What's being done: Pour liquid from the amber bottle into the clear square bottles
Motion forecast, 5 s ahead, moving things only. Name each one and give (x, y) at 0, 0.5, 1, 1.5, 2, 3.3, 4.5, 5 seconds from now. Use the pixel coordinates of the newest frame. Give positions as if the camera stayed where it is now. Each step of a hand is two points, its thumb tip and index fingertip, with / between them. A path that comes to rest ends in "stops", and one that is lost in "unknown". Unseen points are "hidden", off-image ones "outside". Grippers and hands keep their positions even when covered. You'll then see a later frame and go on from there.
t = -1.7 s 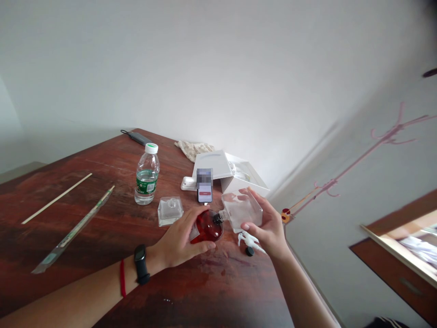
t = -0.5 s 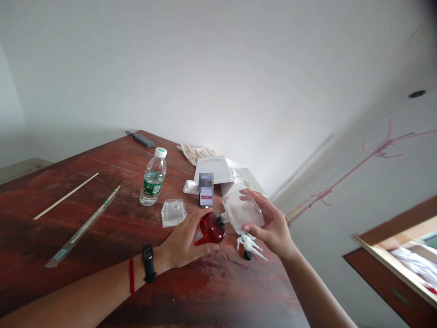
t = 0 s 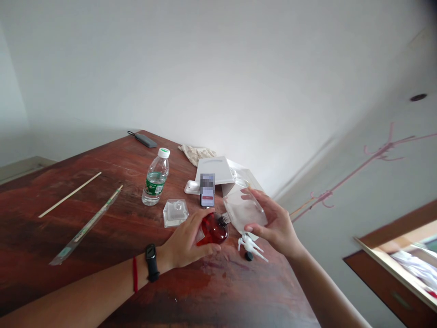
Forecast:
clear square bottle: (244, 210) (246, 213) (246, 214) (245, 214) (246, 214) (238, 212) (234, 214) (231, 217)
left hand: (220, 250)/(214, 212) (220, 252)/(214, 212) (221, 256)/(216, 213) (221, 258)/(216, 214) (221, 259)/(216, 214) (218, 246)/(213, 210) stops
right hand: (244, 228)/(247, 190) (244, 230)/(247, 190) (245, 233)/(248, 192) (246, 235)/(248, 192) (248, 236)/(250, 194) (237, 218)/(239, 207) (223, 219)/(230, 206) (220, 220)/(230, 207)

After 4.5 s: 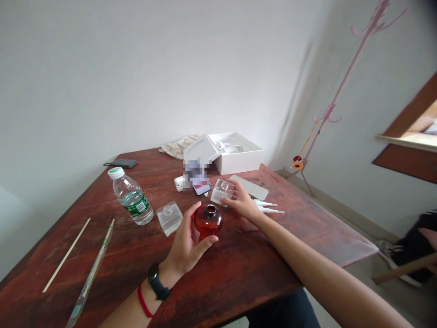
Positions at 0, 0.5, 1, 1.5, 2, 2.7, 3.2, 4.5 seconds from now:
right hand: (220, 199)/(224, 182) (219, 201)/(225, 183) (229, 186)/(234, 179) (222, 192)/(226, 198) (217, 201)/(222, 207) (215, 205)/(221, 212) stops

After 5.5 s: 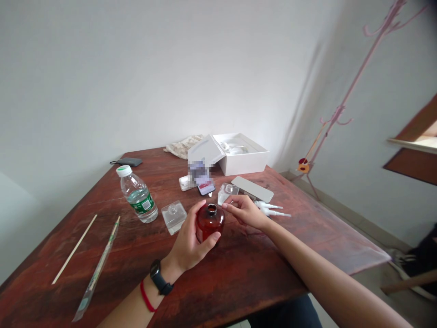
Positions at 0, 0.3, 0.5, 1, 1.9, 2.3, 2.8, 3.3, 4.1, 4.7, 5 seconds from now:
left hand: (216, 232)/(204, 203) (215, 233)/(204, 203) (215, 233)/(205, 203) (215, 234)/(203, 202) (185, 219)/(184, 197) (178, 202)/(172, 191) (183, 204)/(174, 191) (187, 208)/(177, 191) (198, 213)/(175, 192) (197, 215)/(178, 192) (200, 214)/(181, 192)

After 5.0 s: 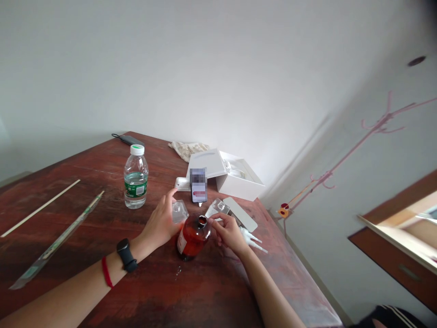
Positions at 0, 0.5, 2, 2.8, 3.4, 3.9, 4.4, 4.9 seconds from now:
clear square bottle: (179, 212) (181, 211) (180, 212) (182, 210) (185, 210) (183, 207) (186, 202) (195, 203)
left hand: (187, 218)/(177, 189) (188, 218)/(181, 191) (185, 221)/(178, 196) (191, 218)/(180, 196) (193, 219)/(183, 197) (192, 216)/(180, 193) (193, 212)/(183, 193) (194, 212)/(185, 192)
right hand: (208, 218)/(209, 224) (208, 219)/(210, 225) (211, 216)/(212, 223) (218, 214)/(213, 221) (217, 215)/(212, 219) (202, 217)/(201, 210) (195, 212)/(195, 194) (194, 215)/(194, 195)

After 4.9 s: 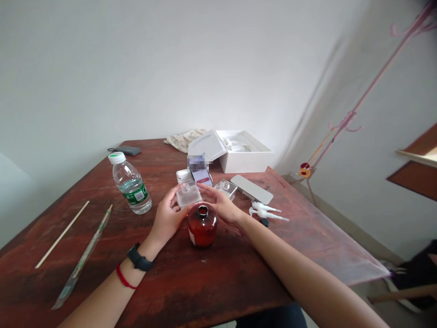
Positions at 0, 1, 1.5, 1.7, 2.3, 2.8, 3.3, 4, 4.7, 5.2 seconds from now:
clear square bottle: (189, 196) (193, 193) (194, 192) (195, 192) (200, 191) (203, 190) (223, 174) (237, 165) stops
left hand: (196, 203)/(185, 185) (194, 199)/(184, 187) (194, 201)/(183, 185) (195, 202)/(183, 184) (192, 204)/(188, 182) (189, 207)/(191, 183) (181, 205)/(191, 187) (209, 248)/(206, 201) (213, 249)/(207, 200) (209, 248)/(207, 201)
right hand: (198, 207)/(195, 186) (199, 205)/(199, 184) (199, 204)/(199, 184) (199, 205)/(200, 182) (200, 204)/(202, 181) (202, 203)/(207, 183) (222, 182)/(226, 169) (242, 170)/(240, 164) (251, 166)/(243, 163) (251, 168)/(241, 162)

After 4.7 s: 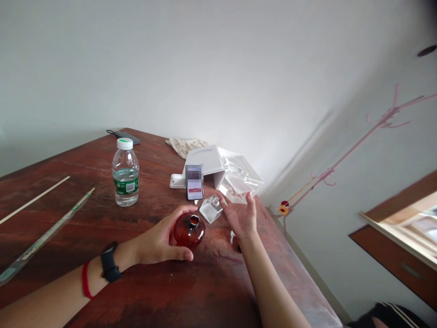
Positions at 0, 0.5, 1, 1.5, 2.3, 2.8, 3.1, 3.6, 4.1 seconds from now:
amber round bottle: (188, 231) (189, 231) (189, 233) (188, 234) (185, 229) (182, 226) (183, 229) (183, 221) (180, 213)
clear square bottle: (236, 186) (236, 188) (231, 189) (228, 193) (222, 198) (215, 200) (215, 202) (213, 204) (210, 204)
left hand: (194, 260)/(198, 210) (193, 258)/(199, 210) (191, 245)/(199, 211) (190, 244)/(197, 211) (192, 242)/(194, 208) (191, 239)/(194, 206) (194, 245)/(196, 208) (195, 239)/(192, 200) (195, 230)/(190, 192)
right hand: (247, 190)/(240, 185) (247, 191)/(238, 183) (245, 192)/(235, 184) (240, 194)/(232, 185) (236, 196)/(226, 185) (229, 194)/(212, 190) (226, 194)/(210, 193) stops

